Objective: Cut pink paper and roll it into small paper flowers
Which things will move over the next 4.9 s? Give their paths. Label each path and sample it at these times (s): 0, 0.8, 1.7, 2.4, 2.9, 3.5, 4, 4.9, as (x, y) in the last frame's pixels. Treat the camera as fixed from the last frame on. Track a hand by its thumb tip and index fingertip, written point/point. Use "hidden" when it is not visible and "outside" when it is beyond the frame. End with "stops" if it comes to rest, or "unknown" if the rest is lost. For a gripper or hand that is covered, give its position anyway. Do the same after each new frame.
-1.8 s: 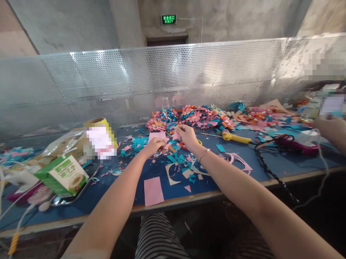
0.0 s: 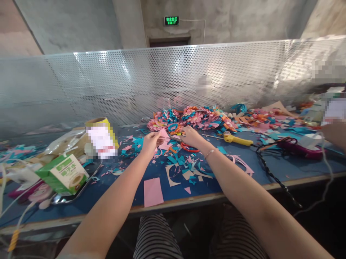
scissors with red and yellow handles: (184, 145) (184, 143) (169, 138) (166, 138) (166, 138) (166, 138) (167, 138) (179, 139)
left hand: (162, 131)/(161, 135) (159, 136)/(157, 135) (157, 131)/(154, 131) (157, 129)/(151, 133) (156, 129)/(150, 130) (157, 129)/(151, 130) stops
right hand: (180, 137)/(179, 134) (182, 143)/(188, 143) (167, 141)/(170, 141) (165, 141)/(168, 144) (163, 142)/(168, 144) (164, 141)/(169, 143) (164, 142)/(170, 143) (179, 140)/(184, 137)

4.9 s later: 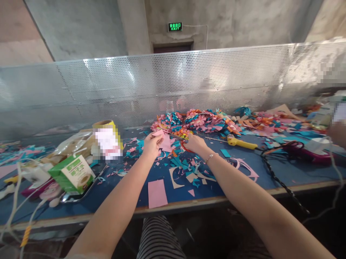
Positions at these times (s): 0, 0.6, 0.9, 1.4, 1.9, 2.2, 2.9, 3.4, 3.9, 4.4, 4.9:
pink paper sheet: (163, 139) (166, 137) (168, 136) (169, 136) (171, 136) stops
scissors with red and yellow handles: (182, 142) (187, 148) stops
left hand: (163, 135)/(158, 133) (169, 138)/(164, 134) (168, 136)/(167, 135) (168, 135)/(168, 135) (169, 135)/(170, 137) (169, 135)/(170, 137) (170, 138)/(167, 135) (171, 136)/(168, 135) (170, 141)/(170, 134) (169, 140)/(170, 136) (167, 140)/(169, 135)
right hand: (183, 143)/(188, 139) (171, 138)/(174, 142) (171, 139)/(177, 143) (171, 139)/(176, 143) (173, 137)/(177, 140) (172, 138)/(176, 140) (172, 141)/(172, 139) (172, 141)/(172, 139) (174, 136)/(175, 134) stops

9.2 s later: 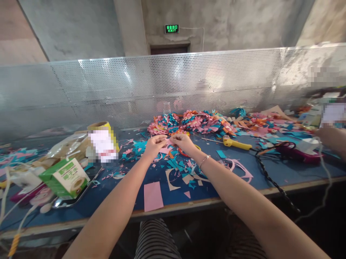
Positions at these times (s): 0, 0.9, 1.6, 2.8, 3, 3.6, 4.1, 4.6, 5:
pink paper sheet: (168, 142) (168, 141) (167, 141) (168, 141) (167, 141) (161, 140) (164, 140) stops
scissors with red and yellow handles: (184, 150) (184, 150) (184, 150) (184, 150) (184, 150) (182, 148) (182, 133) (186, 130) (184, 130)
left hand: (167, 142)/(167, 137) (167, 142)/(166, 137) (166, 141)/(164, 138) (168, 142)/(166, 139) (170, 142)/(167, 142) (161, 140)/(163, 137) (163, 140)/(171, 136) (165, 142)/(166, 129) (167, 140)/(165, 139)
right hand: (169, 139)/(169, 141) (174, 141)/(172, 140) (170, 140)/(170, 140) (172, 138)/(170, 135) (172, 139)/(168, 136) (181, 147)/(185, 148) (168, 140)/(174, 139) (171, 138)/(177, 137) (171, 138)/(177, 136)

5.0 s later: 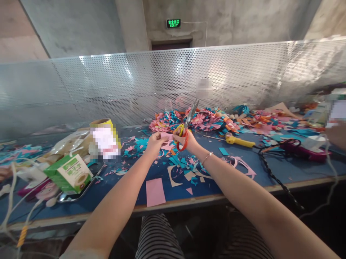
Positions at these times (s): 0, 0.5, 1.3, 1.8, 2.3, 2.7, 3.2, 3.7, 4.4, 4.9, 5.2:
pink paper sheet: (167, 137) (161, 135) (162, 135) (167, 134) (168, 134) (167, 134) (165, 136) (155, 130) stops
scissors with red and yellow handles: (186, 127) (175, 137) (175, 132) (180, 128) (182, 127) (181, 127) (180, 129) (176, 132) (169, 136) stops
left hand: (169, 137)/(166, 136) (163, 133)/(160, 132) (162, 130)/(162, 130) (167, 135)/(165, 135) (168, 135)/(165, 136) (167, 135)/(163, 136) (169, 137)/(166, 138) (159, 130)/(156, 131) stops
right hand: (173, 135)/(178, 133) (168, 140)/(173, 141) (166, 139)/(172, 139) (169, 136)/(176, 134) (170, 134)/(177, 133) (169, 134)/(175, 133) (169, 137)/(174, 135) unknown

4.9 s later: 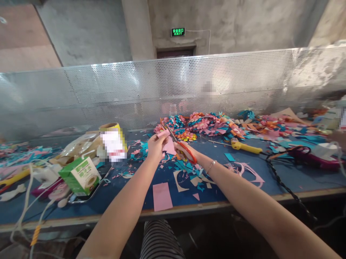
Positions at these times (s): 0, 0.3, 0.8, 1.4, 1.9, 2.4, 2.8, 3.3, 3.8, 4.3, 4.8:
pink paper sheet: (163, 134) (163, 135) (164, 135) (168, 139) (172, 141) (174, 141) (176, 142) stops
scissors with red and yellow handles: (176, 140) (176, 141) (176, 141) (187, 145) (191, 153) stops
left hand: (168, 134)/(164, 137) (167, 134)/(164, 137) (168, 134)/(165, 136) (172, 141)/(168, 137) (176, 144)/(170, 143) (178, 142)/(175, 141) (176, 144)/(176, 139) (171, 144)/(173, 140) (174, 143)/(173, 140) stops
right hand: (174, 143)/(178, 151) (173, 143)/(178, 152) (173, 141)/(179, 152) (187, 146)/(190, 147) (176, 144)/(178, 147) (175, 145)/(179, 145) (176, 143)/(178, 143) (181, 141)/(180, 141) (178, 141)/(179, 139) stops

